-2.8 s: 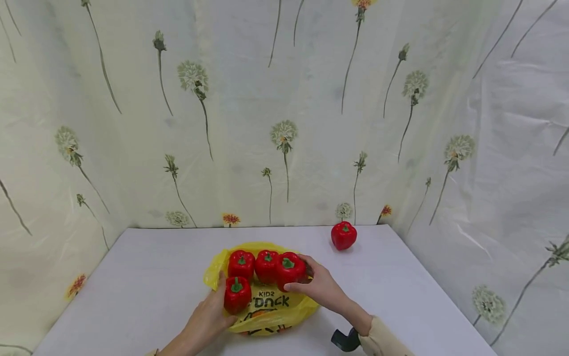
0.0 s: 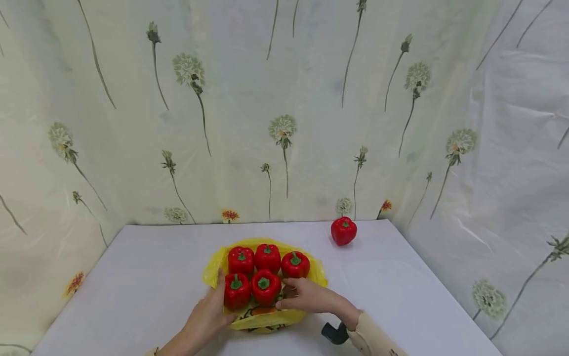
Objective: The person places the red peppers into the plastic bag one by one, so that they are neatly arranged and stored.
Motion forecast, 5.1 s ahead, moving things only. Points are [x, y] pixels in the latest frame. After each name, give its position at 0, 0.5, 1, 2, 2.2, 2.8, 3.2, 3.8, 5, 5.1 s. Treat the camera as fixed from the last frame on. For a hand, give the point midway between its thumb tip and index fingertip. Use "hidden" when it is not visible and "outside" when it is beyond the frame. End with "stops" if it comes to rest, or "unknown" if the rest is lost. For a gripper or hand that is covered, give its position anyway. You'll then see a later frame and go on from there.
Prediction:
right hand: [289, 291] [300, 287] [311, 265] [347, 234] [351, 233] [359, 233] [358, 233] [359, 232] [355, 232] [354, 232]

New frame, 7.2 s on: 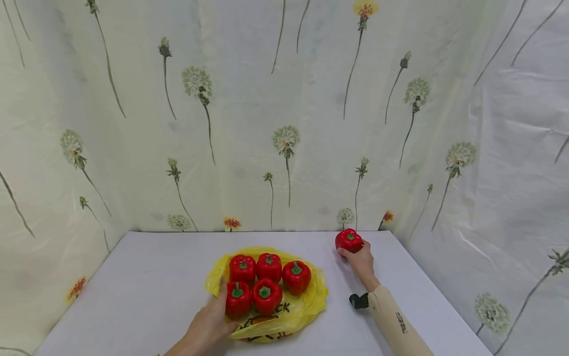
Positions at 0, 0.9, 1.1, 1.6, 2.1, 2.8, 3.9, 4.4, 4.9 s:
red bell pepper: [349, 242] [343, 238] [341, 235] [335, 230] [323, 233] [300, 254] [295, 283] [295, 295] [295, 299]
right hand: [360, 243] [356, 238] [353, 235] [347, 231] [334, 233] [312, 253] [307, 281] [307, 291] [308, 296]

